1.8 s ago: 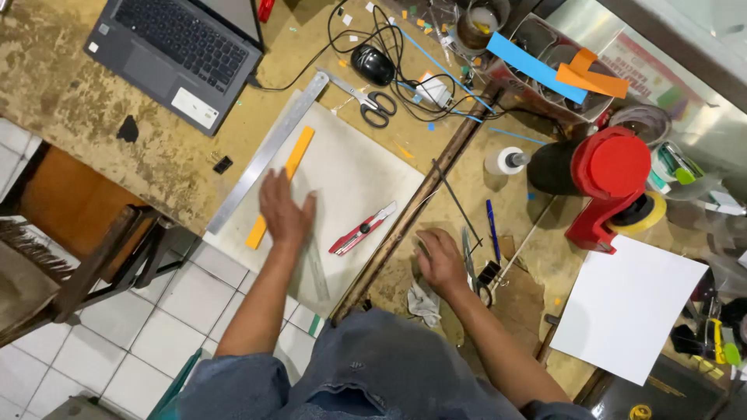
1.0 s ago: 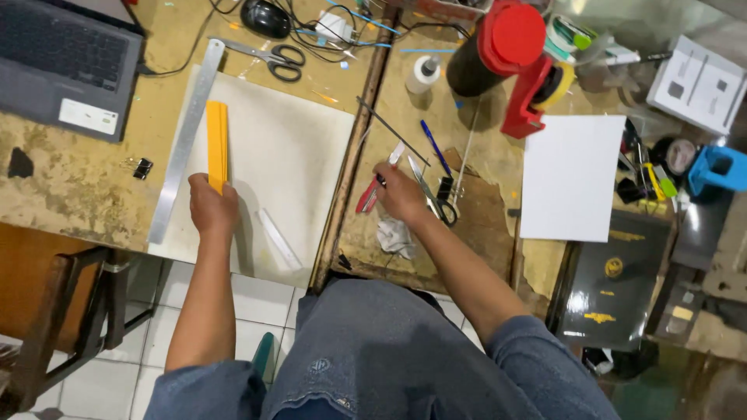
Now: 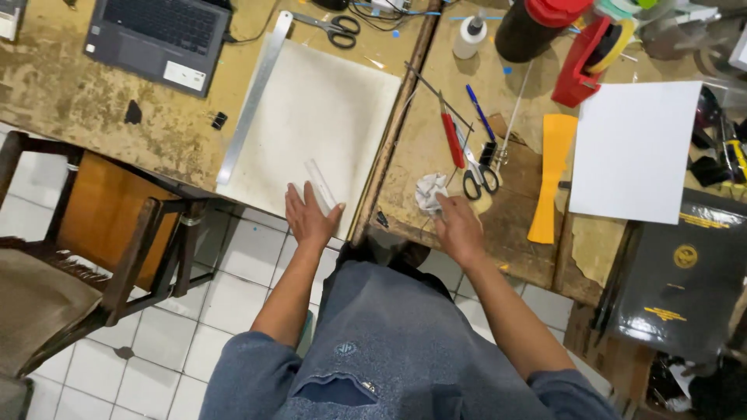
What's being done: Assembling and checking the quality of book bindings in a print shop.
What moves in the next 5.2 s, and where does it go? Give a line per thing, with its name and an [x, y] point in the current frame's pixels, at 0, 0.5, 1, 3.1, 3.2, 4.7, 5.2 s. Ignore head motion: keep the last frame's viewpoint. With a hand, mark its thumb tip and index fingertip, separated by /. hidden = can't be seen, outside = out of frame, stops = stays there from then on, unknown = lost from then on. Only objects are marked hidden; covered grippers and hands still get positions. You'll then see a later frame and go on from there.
long steel ruler: [254, 98] [260, 78] [330, 79] [527, 153] stops
small clear plastic ruler: [321, 187] [332, 173] [359, 133] hidden hidden hidden hidden
teal plastic chair: [307, 333] hidden hidden hidden outside hidden hidden
left hand: [344, 210]/[307, 184] [257, 151]/[232, 127] [285, 144]/[288, 142] [280, 163]/[268, 130] [281, 166]/[266, 129] [282, 162]/[261, 134] [280, 168]/[270, 138]
right hand: [436, 221]/[437, 195] [336, 204]/[336, 194] [353, 163]/[356, 157] unknown

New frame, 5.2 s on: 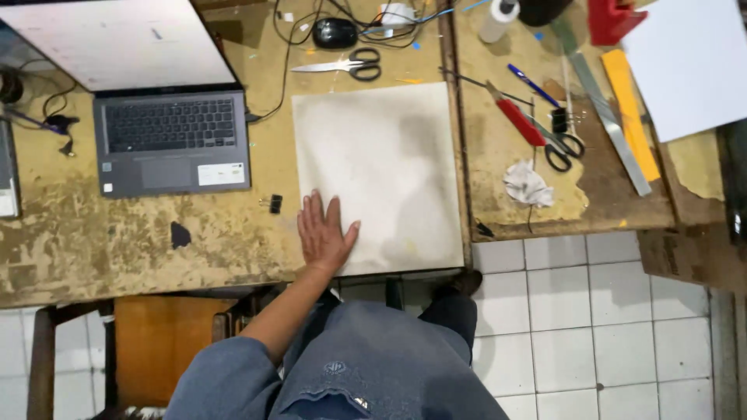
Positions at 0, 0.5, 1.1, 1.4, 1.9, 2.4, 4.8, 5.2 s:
teal plastic chair: hidden [412, 302] [393, 299] [391, 301] [461, 418] stops
left hand: [359, 224]/[336, 198] [353, 221]/[328, 196] [363, 328]/[363, 317] [359, 321]/[357, 324] [338, 305]/[331, 295] [352, 380]/[345, 381] unknown

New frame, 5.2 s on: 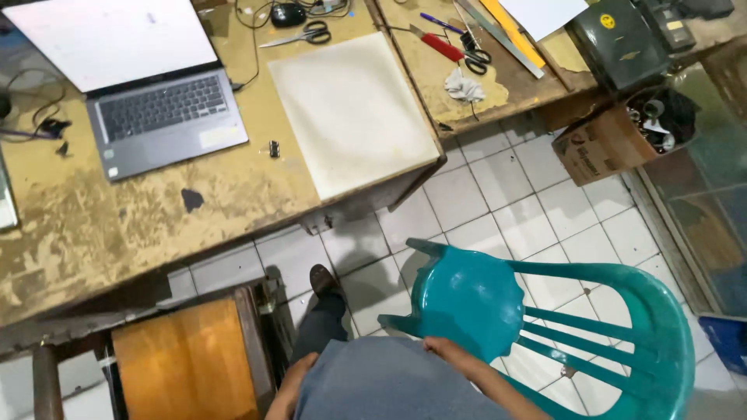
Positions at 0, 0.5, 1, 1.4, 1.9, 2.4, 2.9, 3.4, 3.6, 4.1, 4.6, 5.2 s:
teal plastic chair: [496, 309] [506, 289] [509, 273] hidden hidden hidden hidden hidden hidden hidden hidden hidden
black book cover with gold emblem: [616, 37] [616, 37] [616, 37] [616, 37] [616, 37] [621, 29] [624, 21] [631, 29] [641, 33] [622, 16] [409, 94] [368, 122]
black book with gold emblem: hidden hidden hidden hidden hidden hidden hidden hidden [607, 91] [587, 98] [492, 94] [388, 125]
left hand: [319, 359]/[324, 369] [339, 163]/[323, 140] [349, 160]/[320, 140] [349, 157]/[324, 133] unknown
right hand: [429, 349]/[431, 354] [538, 259]/[550, 253] [535, 268]/[534, 272] [509, 220]/[515, 227] [653, 85]/[635, 95] [637, 73]/[631, 76] [644, 58]/[637, 58] [631, 77]/[627, 73] [638, 93]/[635, 87] [623, 92]/[621, 78] [455, 128]/[452, 131] [444, 139]/[431, 134]

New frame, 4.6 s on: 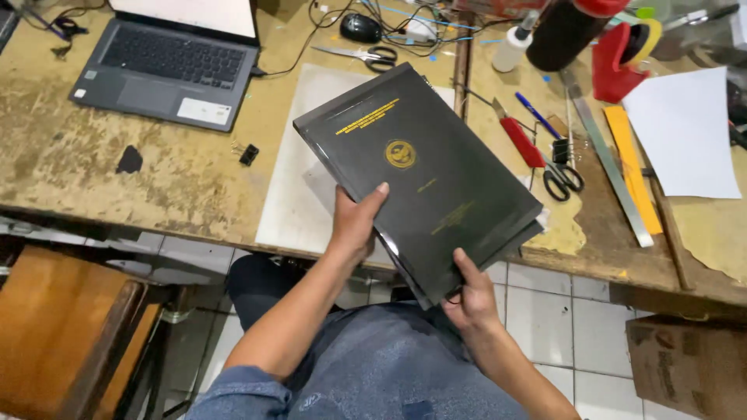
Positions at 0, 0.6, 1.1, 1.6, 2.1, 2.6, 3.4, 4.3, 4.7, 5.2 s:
black book cover with gold emblem: [418, 177] [363, 184] [373, 183] [398, 178] [342, 155] [326, 154] [328, 164] [377, 169] [348, 176] [328, 178]
black book with gold emblem: [514, 243] [336, 203] stops
block of white printed pages: hidden hidden hidden hidden [341, 129] [322, 127] [316, 130] [303, 134] [351, 132] [376, 145]
left hand: [393, 182]/[367, 176] [312, 168]/[281, 146] [325, 197]/[304, 167] [348, 194]/[328, 163] [341, 126]/[315, 83] [338, 127]/[297, 71] [326, 130]/[287, 72] [322, 133]/[281, 73] [356, 128]/[316, 70] [332, 132]/[292, 70]
right hand: [459, 252]/[453, 254] [431, 259]/[423, 242] [437, 208]/[444, 193] [457, 195]/[459, 182] [368, 170]/[360, 134] [340, 179]/[342, 92] [351, 175]/[348, 90] [483, 163]/[471, 145] [375, 152]/[366, 122] [401, 153]/[391, 106]

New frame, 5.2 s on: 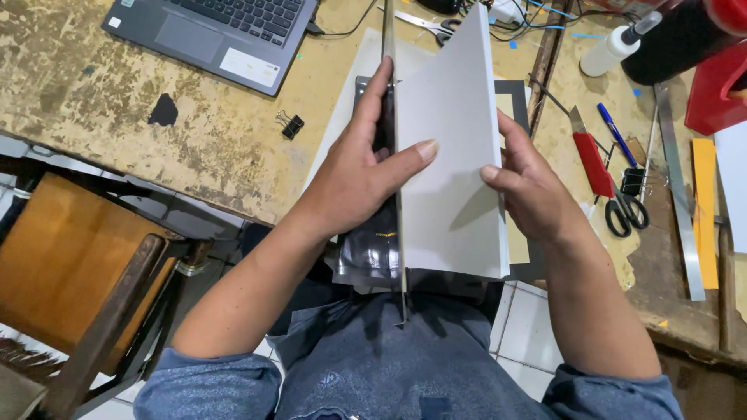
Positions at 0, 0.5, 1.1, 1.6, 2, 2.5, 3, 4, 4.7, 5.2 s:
black book cover with gold emblem: [394, 187] [384, 182] [385, 184] [377, 181] [368, 184] [367, 183] [367, 182] [371, 180] stops
block of white printed pages: [455, 157] [458, 180] [460, 179] [435, 180] [442, 182] [441, 185] [439, 185] [421, 186] [440, 186] [437, 185]
left hand: [426, 151]/[387, 61] [240, 166]/[238, 129] [419, 207]/[409, 168] [449, 181]/[447, 179] [411, 173]/[418, 170] [397, 173]/[410, 169] [390, 171]/[403, 170] [411, 175]/[425, 179] [421, 182]/[428, 182] [425, 181]/[435, 182]
right hand: [488, 178]/[479, 113] [516, 182]/[509, 159] [523, 181]/[516, 158] [480, 205]/[481, 170] [529, 200]/[507, 187] [525, 202]/[506, 187] [520, 203]/[506, 187] [474, 218]/[462, 186] [516, 204]/[499, 188] [528, 202]/[500, 192]

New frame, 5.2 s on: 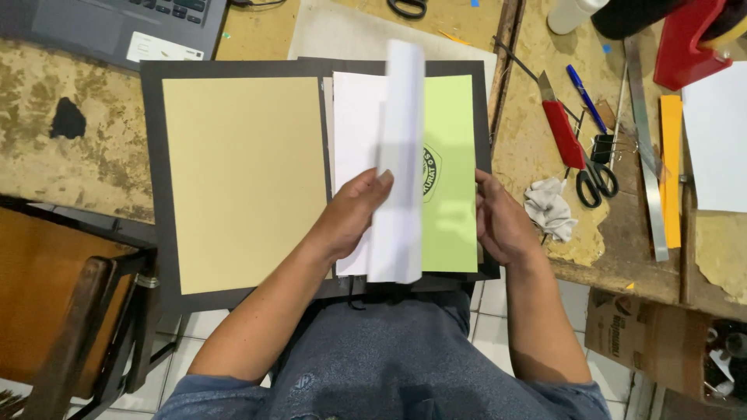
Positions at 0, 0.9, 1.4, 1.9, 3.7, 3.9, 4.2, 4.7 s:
black book cover with gold emblem: [330, 177] outside outside [286, 232] hidden [682, 210] stops
block of white printed pages: [403, 171] [232, 95] [5, 109] [13, 127] stops
left hand: [387, 176]/[399, 172] [164, 198]/[153, 159] outside [158, 234]/[160, 218] [443, 301]/[471, 245] [431, 295]/[464, 261] [441, 303]/[468, 264] [442, 259]/[448, 208]
right hand: [499, 181]/[470, 170] [329, 123]/[313, 92] [434, 180]/[423, 161] [502, 194]/[509, 179] unknown

